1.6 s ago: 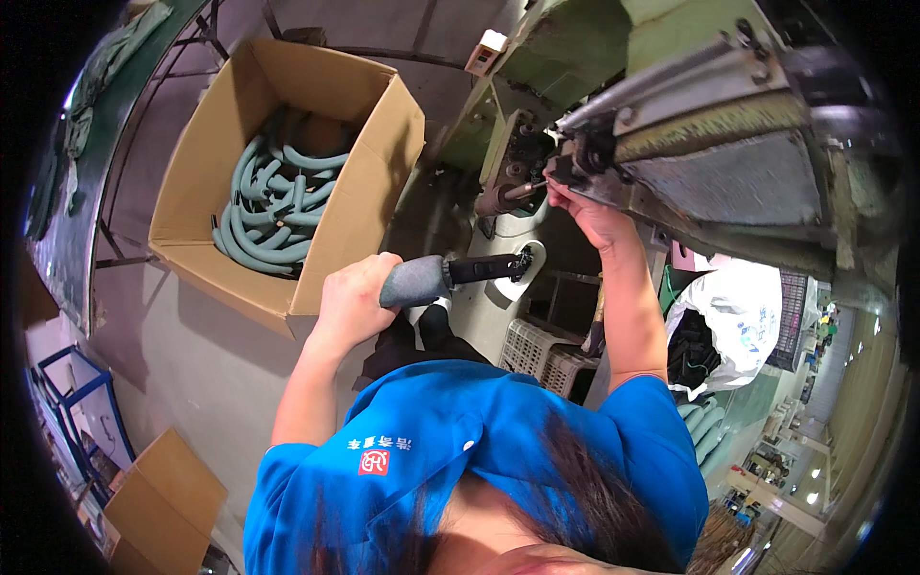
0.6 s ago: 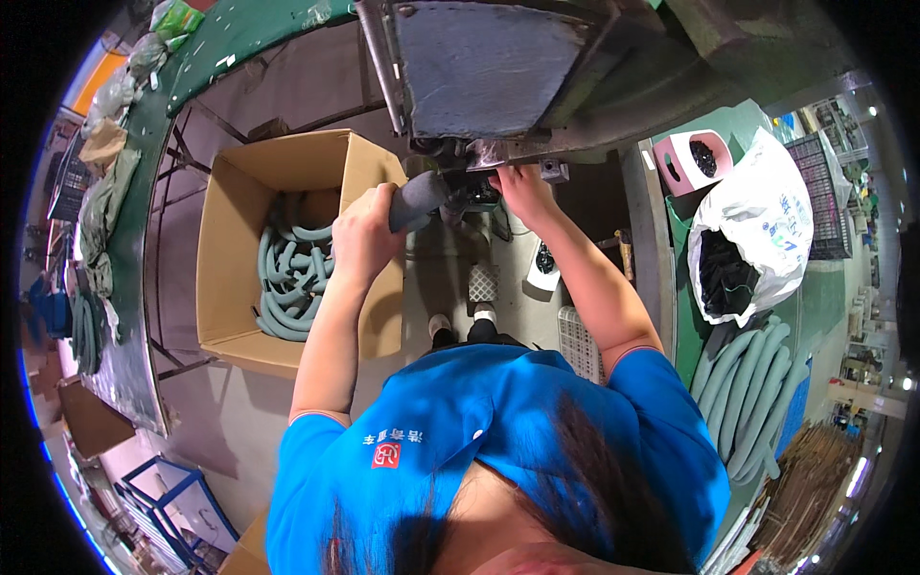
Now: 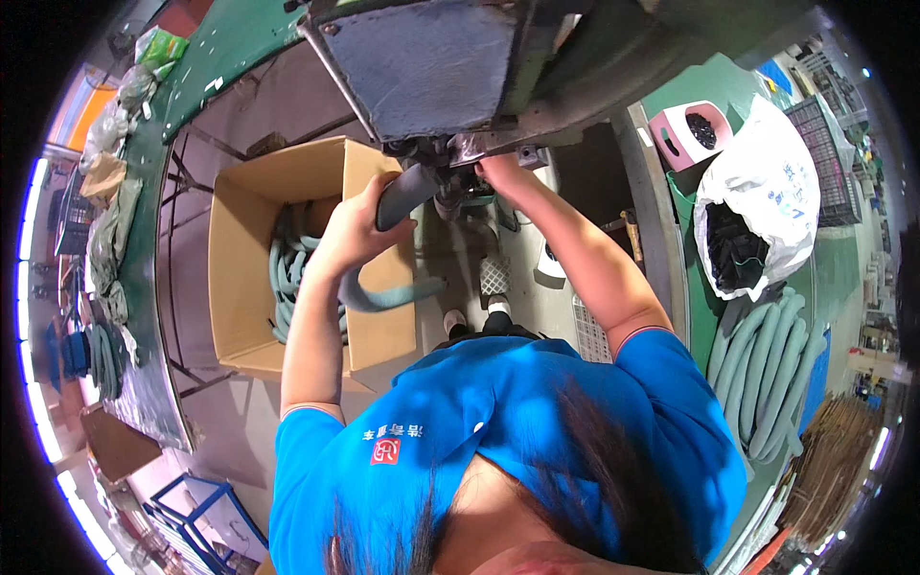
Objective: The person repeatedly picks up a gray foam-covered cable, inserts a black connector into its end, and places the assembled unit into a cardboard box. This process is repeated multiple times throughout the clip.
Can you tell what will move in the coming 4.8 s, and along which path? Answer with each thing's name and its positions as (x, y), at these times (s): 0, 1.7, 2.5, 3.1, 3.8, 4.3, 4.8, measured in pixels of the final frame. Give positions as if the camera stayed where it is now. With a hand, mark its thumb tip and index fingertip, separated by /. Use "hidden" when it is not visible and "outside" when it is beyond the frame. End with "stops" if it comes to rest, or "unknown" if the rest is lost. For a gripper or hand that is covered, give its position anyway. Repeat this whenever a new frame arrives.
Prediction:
gray foam-covered curved tube with black ends: (354, 287) (347, 261) (372, 271) (372, 274) (359, 279) (350, 270) (376, 291)
left hand: (404, 221)/(398, 176) (404, 219)/(414, 171) (383, 223)/(380, 188) (386, 224)/(380, 192) (385, 217)/(387, 177) (385, 203)/(384, 161) (358, 300)/(357, 282)
right hand: (469, 138)/(469, 154) (473, 160)/(472, 147) (540, 24)/(515, 22) (516, 101)/(505, 103) (490, 144)/(495, 179) (492, 136)/(496, 162) (440, 260)/(444, 295)

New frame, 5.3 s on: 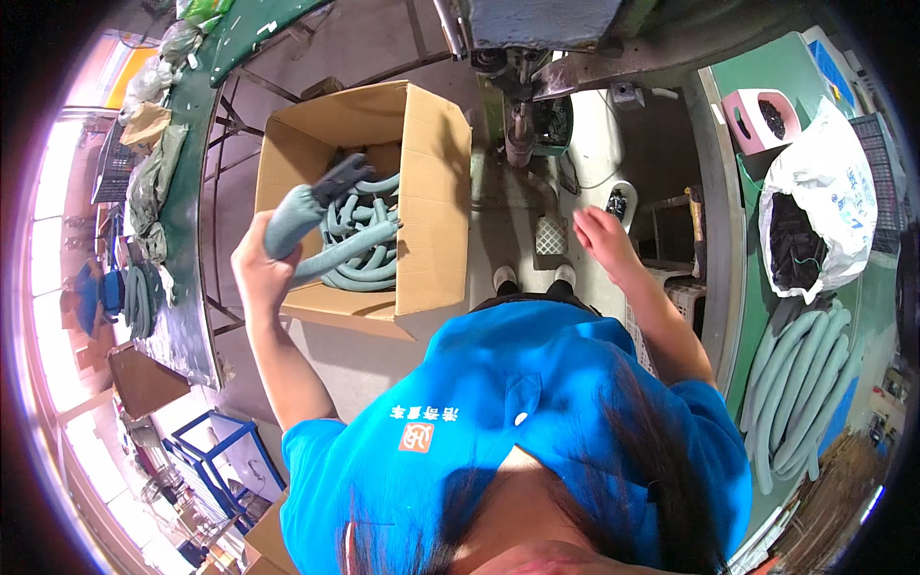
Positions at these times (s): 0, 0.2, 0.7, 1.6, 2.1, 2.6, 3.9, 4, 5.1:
gray foam-covered curved tube with black ends: (308, 263) (327, 301) (505, 319) (506, 327) (551, 316) (623, 282) (598, 271) (599, 271) (469, 313)
left hand: (296, 240)/(283, 216) (237, 267)/(221, 255) (303, 304)/(297, 285) (371, 311)/(368, 292) (508, 265)/(499, 226) (625, 285)/(619, 250) (607, 293)/(601, 253) (604, 292)/(595, 248) (586, 374)/(577, 340)
right hand: (575, 212)/(576, 231) (564, 246)/(570, 240) (625, 217)/(682, 171) (593, 225)/(613, 210) (575, 286)/(575, 267) (596, 300)/(601, 277) (559, 304)/(556, 262) (559, 305)/(557, 259) (606, 345)/(629, 348)

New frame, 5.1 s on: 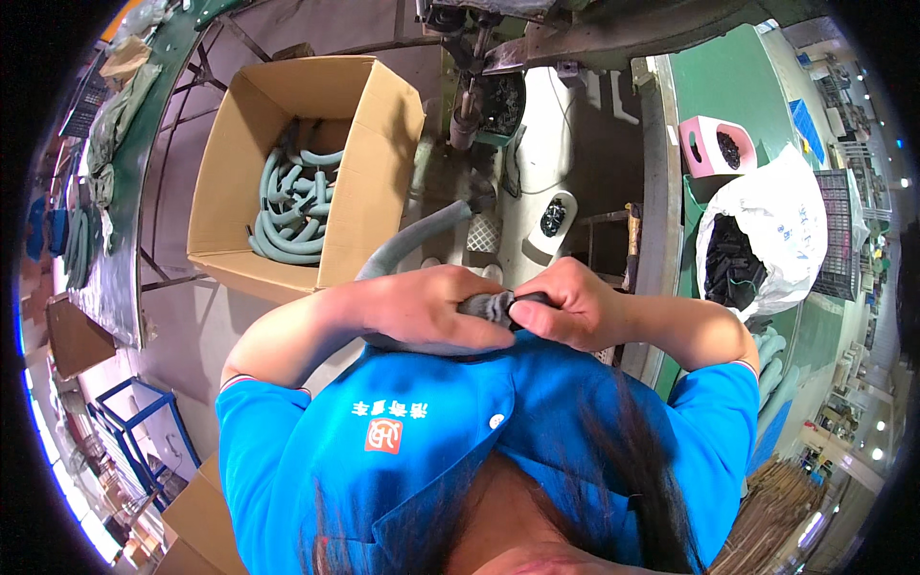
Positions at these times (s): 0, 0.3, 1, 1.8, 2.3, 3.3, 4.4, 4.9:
gray foam-covered curved tube with black ends: (381, 267) (398, 256) (373, 293) (388, 269) (394, 276) (266, 236) hidden hidden
gray foam-covered curved tube: hidden hidden hidden hidden hidden hidden (642, 243) (556, 253)
left hand: (497, 344)/(491, 314) (478, 365)/(493, 304) (523, 284)/(508, 219) (495, 312)/(458, 291) (498, 338)/(460, 298) (272, 265)/(264, 212) (645, 271)/(650, 235) (549, 277)/(559, 233)
right hand: (520, 311)/(545, 323) (541, 294)/(561, 294) (512, 289)/(517, 256) (515, 312)/(498, 298) (494, 337)/(485, 284) (567, 246)/(564, 249) (619, 282)/(638, 280) (697, 241)/(701, 251)

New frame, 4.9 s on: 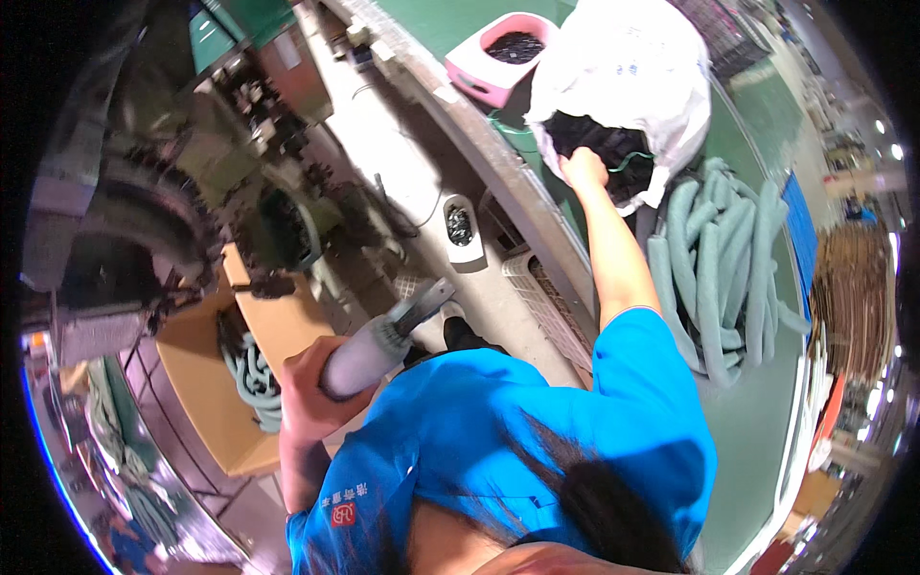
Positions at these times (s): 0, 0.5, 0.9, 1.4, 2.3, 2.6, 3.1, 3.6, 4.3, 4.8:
gray foam-covered curved tube: (359, 361) (331, 397) (327, 446) (278, 374) (267, 374) (266, 390) (263, 383) (260, 380) (245, 376) (245, 313)
black plastic connector: hidden (428, 304) (395, 392) (312, 321) (276, 317) (273, 331) (270, 319) (267, 318) (259, 307) (272, 270)
left hand: (370, 383)/(348, 344) (334, 415)/(319, 385) (339, 450)/(325, 430) (287, 382)/(270, 364) (273, 385)/(258, 370) (275, 402)/(258, 388) (270, 393)/(253, 379) (270, 393)/(250, 376) (256, 387)/(239, 369) (245, 334)/(227, 314)
right hand: (562, 157)/(577, 160) (446, 290)/(432, 292) (388, 379)/(396, 381) (290, 290)/(328, 300) (266, 172)/(269, 167) (248, 183)/(247, 178) (253, 188)/(255, 181) (261, 180)/(265, 180) (255, 260)/(262, 260) (285, 231)/(285, 210)

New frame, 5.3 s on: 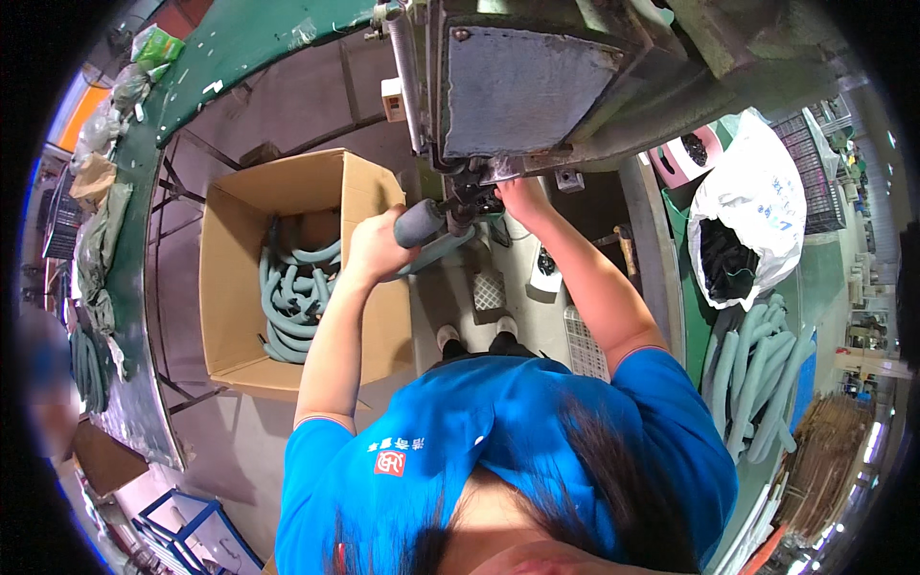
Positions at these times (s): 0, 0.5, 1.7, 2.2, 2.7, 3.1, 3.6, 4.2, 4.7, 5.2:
gray foam-covered curved tube: (415, 226) (431, 205) (444, 370) (472, 313) (395, 432) (432, 377) (404, 365) (420, 368) (408, 356) (424, 337)
black plastic connector: (479, 203) (476, 188) (476, 370) hidden hidden hidden hidden hidden hidden hidden
left hand: (414, 241)/(409, 219) (424, 224)/(416, 196) (440, 367)/(441, 360) (468, 325)/(467, 295) (269, 414)/(270, 411) (401, 432)/(385, 418) (393, 387)/(414, 357) (417, 404)/(424, 361) (430, 386)/(422, 376) (442, 399)/(425, 375)
right hand: (492, 175)/(495, 164) (490, 170)/(491, 167) (467, 347)/(485, 374) (521, 272)/(516, 284) (475, 118)/(470, 119) (460, 113)/(455, 115) (453, 127)/(452, 131) (448, 120)/(456, 133) (439, 181)/(437, 179) (571, 176)/(574, 178)

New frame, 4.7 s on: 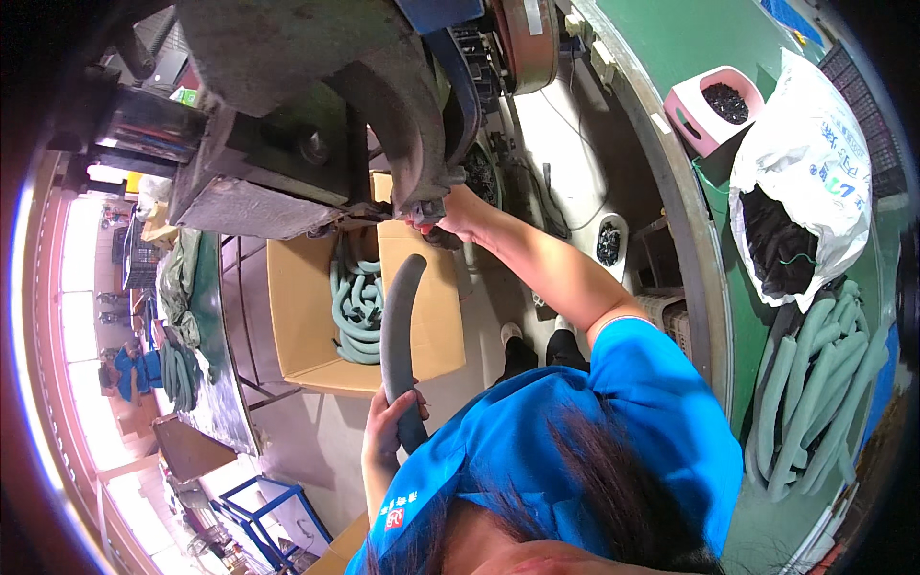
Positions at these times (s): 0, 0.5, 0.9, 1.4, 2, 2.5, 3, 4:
gray foam-covered curved tube: (397, 367) (412, 350) (482, 367) (482, 357) (511, 348) (421, 336) (320, 376) (422, 341)
black plastic connector: hidden hidden hidden (662, 290) (643, 247) (684, 230) (587, 303) (582, 296)
left hand: (411, 395)/(415, 385) (421, 407)/(421, 383) (482, 398)/(469, 356) (464, 379)/(455, 347) (500, 407)/(505, 368) (433, 390)/(432, 372) (367, 423)/(378, 401) (443, 380)/(452, 331)
right hand: (399, 209)/(401, 206) (560, 169)/(567, 169) (762, 220)/(771, 222) (654, 322)/(636, 287) (610, 249)/(570, 235) (644, 221)/(629, 220) (572, 301)/(569, 331) (563, 298)/(565, 322)

